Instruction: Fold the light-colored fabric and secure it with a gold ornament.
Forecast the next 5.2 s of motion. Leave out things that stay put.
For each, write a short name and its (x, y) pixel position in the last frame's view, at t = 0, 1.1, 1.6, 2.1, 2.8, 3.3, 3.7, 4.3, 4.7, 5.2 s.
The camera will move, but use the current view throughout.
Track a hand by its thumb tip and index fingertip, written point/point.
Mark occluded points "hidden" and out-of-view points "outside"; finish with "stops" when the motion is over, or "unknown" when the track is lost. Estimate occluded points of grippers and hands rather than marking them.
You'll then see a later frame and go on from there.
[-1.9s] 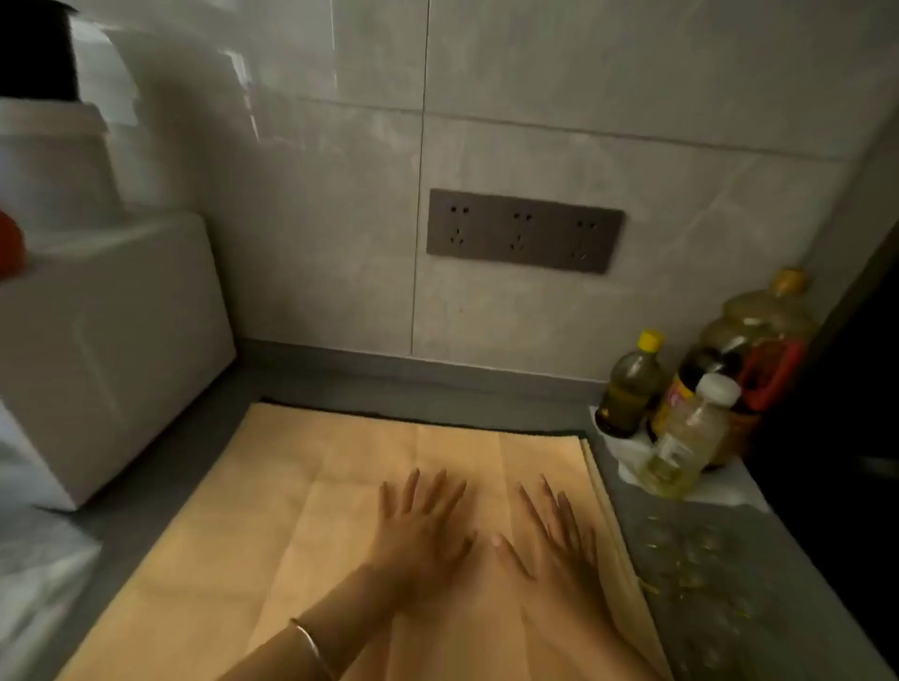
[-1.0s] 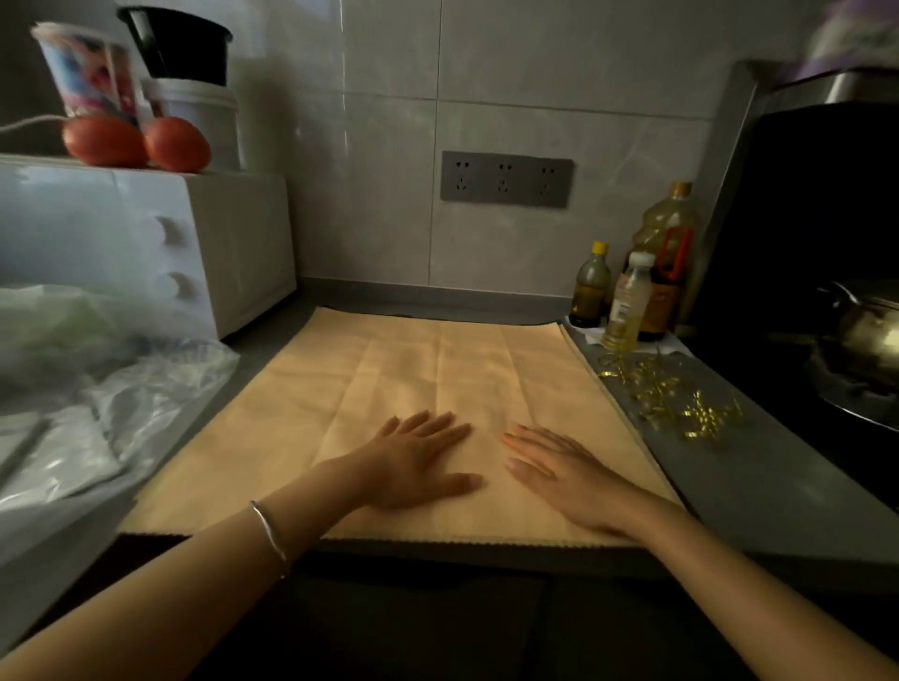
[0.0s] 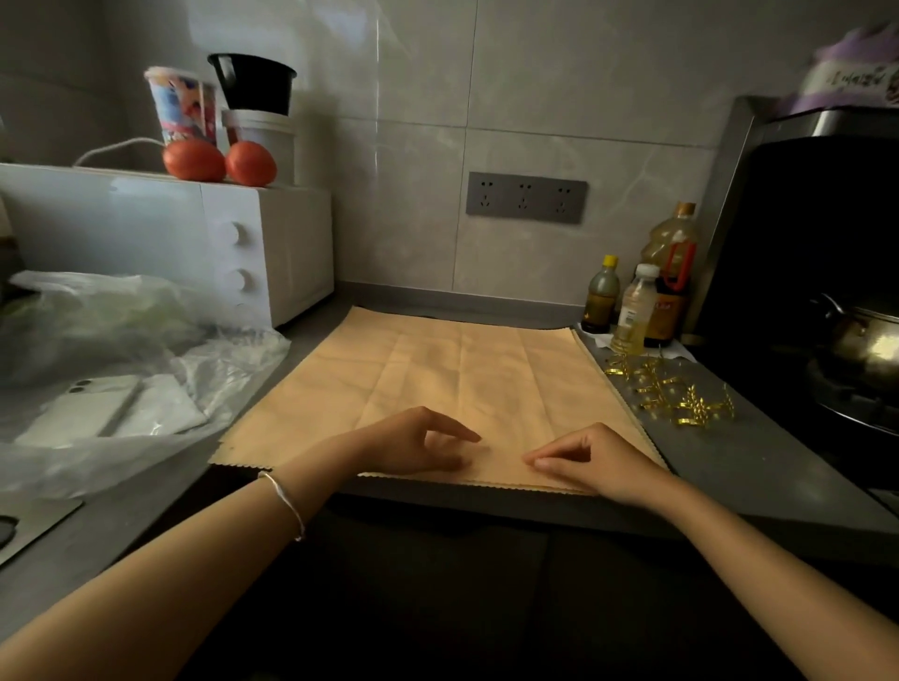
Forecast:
peach cloth napkin: (452, 393) (456, 398) (483, 408) (471, 411) (470, 409) (462, 386) (470, 392) (462, 386) (462, 377) (468, 374)
left hand: (470, 459)/(483, 438) (393, 405)/(392, 411) (409, 374)/(398, 368) (412, 340)/(410, 335) (408, 341)/(408, 313) (465, 382)/(463, 365) (454, 383)/(446, 362) (403, 377)/(385, 357) (432, 375)/(419, 346) (413, 392)/(435, 377)
right hand: (532, 463)/(519, 457) (568, 431)/(560, 446) (597, 383)/(604, 397) (537, 353)/(547, 363) (533, 349)/(534, 331) (469, 373)/(463, 356) (494, 384)/(496, 367) (562, 392)/(569, 375) (532, 390)/(531, 367) (545, 405)/(513, 393)

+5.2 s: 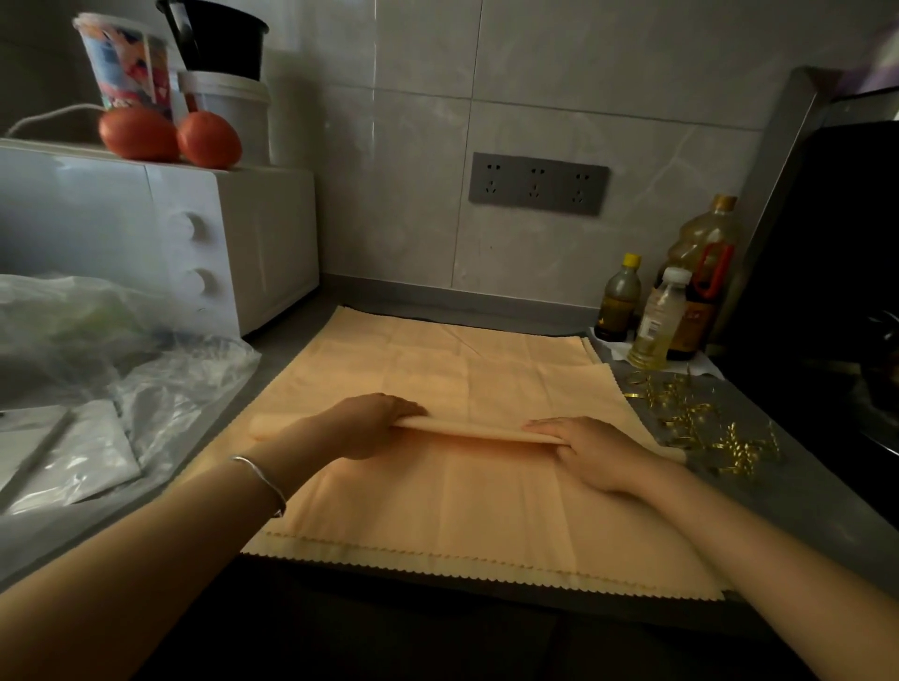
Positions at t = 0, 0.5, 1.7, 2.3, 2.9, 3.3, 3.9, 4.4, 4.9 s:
peach cloth napkin: (466, 404) (477, 428) (471, 419) (487, 427) (484, 426) (464, 423) (434, 422) (450, 412) (435, 418)
left hand: (400, 428)/(427, 407) (399, 408)/(394, 400) (456, 403)/(461, 377) (470, 413)/(458, 383) (468, 413)/(458, 384) (461, 410)/(456, 382) (361, 388)/(361, 366) (407, 390)/(403, 377) (385, 405)/(384, 395)
right hand: (557, 445)/(520, 426) (560, 438)/(559, 451) (488, 389)/(481, 373) (526, 415)/(538, 390) (560, 401)/(567, 377) (475, 407)/(479, 383) (475, 406)/(478, 383) (425, 436)/(422, 420) (452, 430)/(439, 423)

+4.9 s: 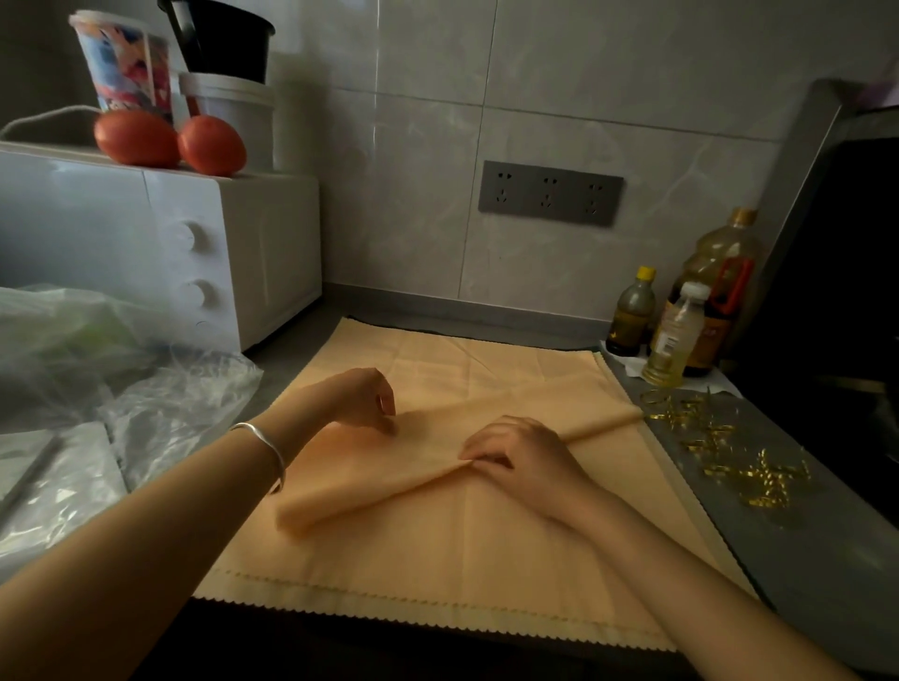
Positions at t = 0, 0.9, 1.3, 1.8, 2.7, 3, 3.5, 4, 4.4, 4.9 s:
peach cloth napkin: (449, 442) (528, 494) (535, 455) (534, 381) (540, 423) (538, 433) (547, 440) (554, 442) (560, 436) (562, 472)
left hand: (395, 428)/(394, 416) (561, 460)/(580, 436) (551, 420)/(562, 439) (507, 385)/(496, 417) (498, 441)/(495, 439) (492, 442)/(489, 444) (500, 450)/(500, 458) (529, 453)/(505, 418) (534, 486)/(545, 433) (534, 532)/(566, 484)
right hand: (469, 457)/(455, 449) (583, 534)/(547, 498) (562, 497)/(539, 486) (562, 351)/(555, 366) (566, 380)/(563, 386) (561, 401)/(573, 426) (584, 453)/(604, 453) (596, 453)/(603, 444) (582, 510)/(575, 451) (600, 535)/(573, 470)

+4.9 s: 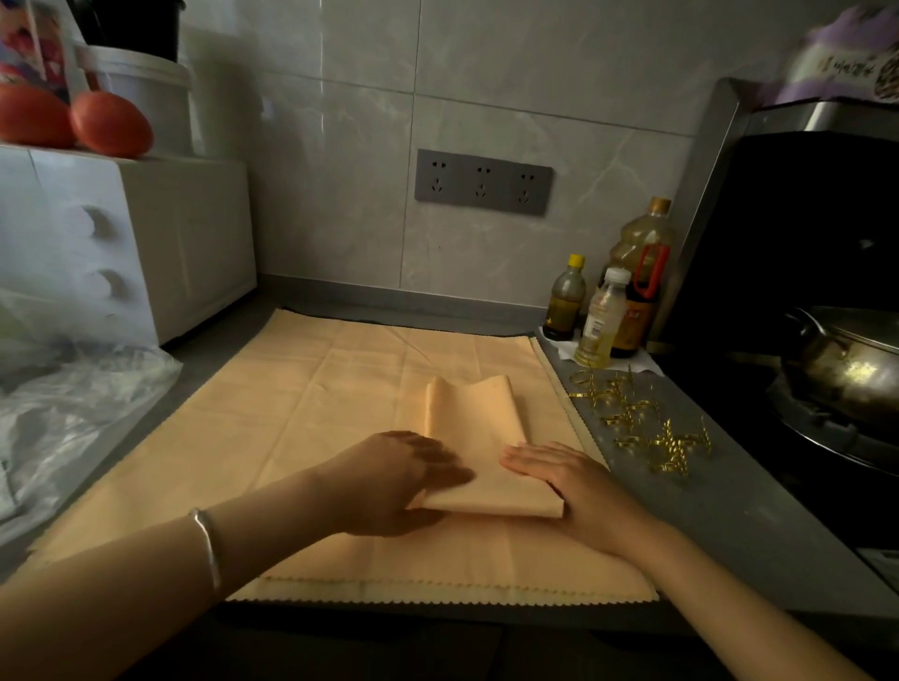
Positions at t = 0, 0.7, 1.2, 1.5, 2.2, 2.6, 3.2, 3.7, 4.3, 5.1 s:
peach cloth napkin: (480, 449) (477, 401) (470, 411) (471, 412) (482, 454) (480, 460) (497, 461) (491, 456) (489, 434) (491, 438)
left hand: (449, 506)/(483, 459) (437, 415)/(428, 426) (435, 419)/(421, 408) (449, 419)/(468, 399) (465, 489)/(487, 448) (478, 454)/(477, 415) (483, 463)/(496, 438) (451, 467)/(468, 442) (451, 427)/(433, 443) (475, 445)/(498, 417)
right hand: (518, 507)/(493, 447) (512, 419)/(520, 428) (507, 423)/(523, 416) (500, 417)/(488, 402) (487, 423)/(479, 397) (484, 442)/(481, 412) (518, 485)/(504, 446) (534, 497)/(520, 464) (525, 429)/(535, 455) (504, 440)/(502, 408)

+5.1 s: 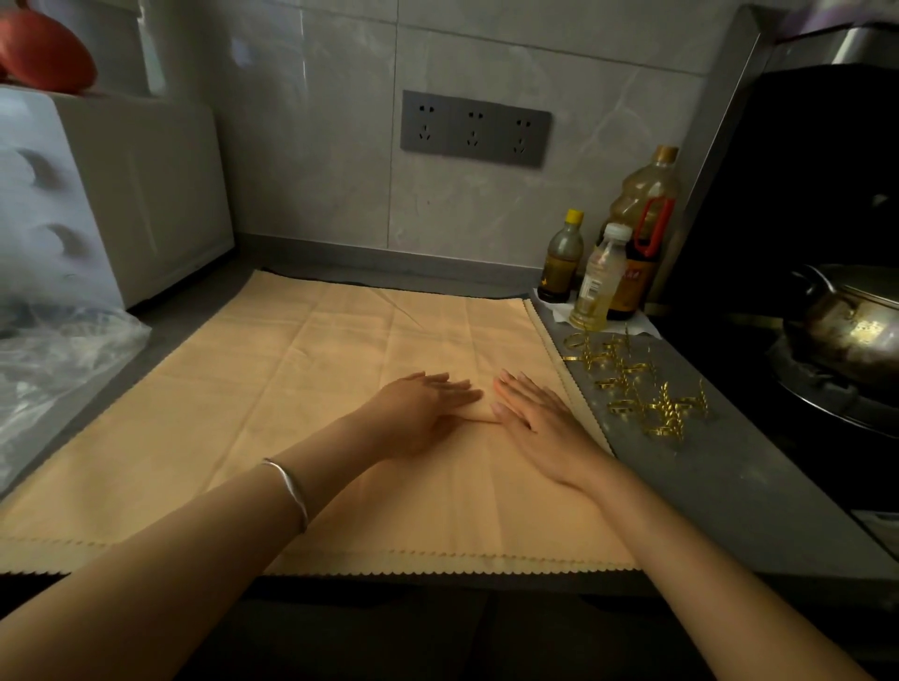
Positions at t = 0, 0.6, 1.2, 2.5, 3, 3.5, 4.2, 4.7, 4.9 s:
peach cloth napkin: (480, 403) (485, 445) (479, 452) (502, 426) (506, 409) (567, 410) (455, 339) (445, 350) (441, 356)
gold leaf napkin ring: hidden hidden hidden hidden hidden hidden (500, 354) (476, 340) (472, 343)
left hand: (463, 410)/(488, 382) (458, 445)/(492, 411) (451, 455)/(445, 439) (501, 436)/(512, 401) (522, 419)/(512, 390) (584, 418)/(576, 388) (473, 345)/(460, 323) (460, 360)/(455, 342) (459, 367)/(454, 351)
right hand: (493, 405)/(492, 372) (505, 467)/(490, 432) (517, 470)/(517, 451) (513, 440)/(516, 407) (518, 418)/(520, 405) (632, 429)/(668, 405) (483, 370)/(492, 329) (462, 369)/(476, 328) (460, 369)/(469, 334)

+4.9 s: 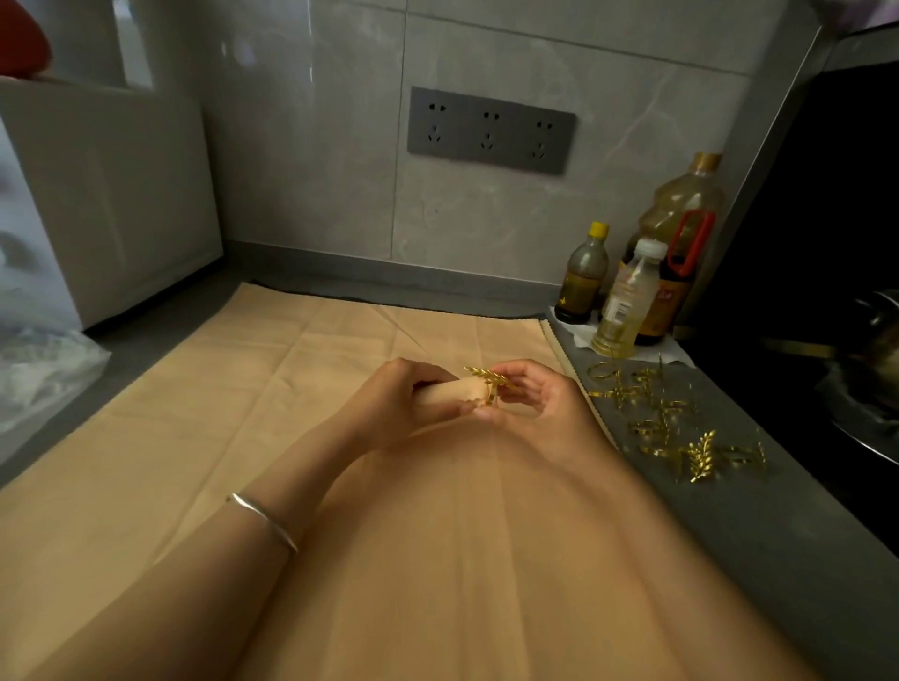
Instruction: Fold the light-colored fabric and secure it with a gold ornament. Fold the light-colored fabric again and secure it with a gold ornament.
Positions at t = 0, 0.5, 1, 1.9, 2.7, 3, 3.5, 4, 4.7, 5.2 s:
peach cloth napkin: (449, 395) (454, 399) (456, 405) (463, 420) (463, 418) (465, 419) (489, 305) (452, 284) stops
gold leaf napkin ring: (487, 382) (468, 388) (472, 396) (465, 413) (474, 412) (474, 410) (495, 299) (459, 279) stops
left hand: (470, 409)/(465, 388) (475, 413)/(470, 377) (489, 424)/(482, 387) (448, 441)/(444, 388) (459, 435)/(445, 397) (460, 432)/(445, 393) (436, 320)/(427, 314) (445, 339)/(434, 315) (438, 334)/(429, 337) (428, 496)/(426, 425)
right hand: (473, 413)/(484, 371) (472, 409)/(475, 376) (485, 406)/(482, 384) (505, 435)/(505, 407) (456, 439)/(460, 400) (460, 450)/(464, 390) (491, 324)/(497, 295) (458, 295)/(466, 272) (474, 331)/(477, 308) (467, 499)/(464, 443)

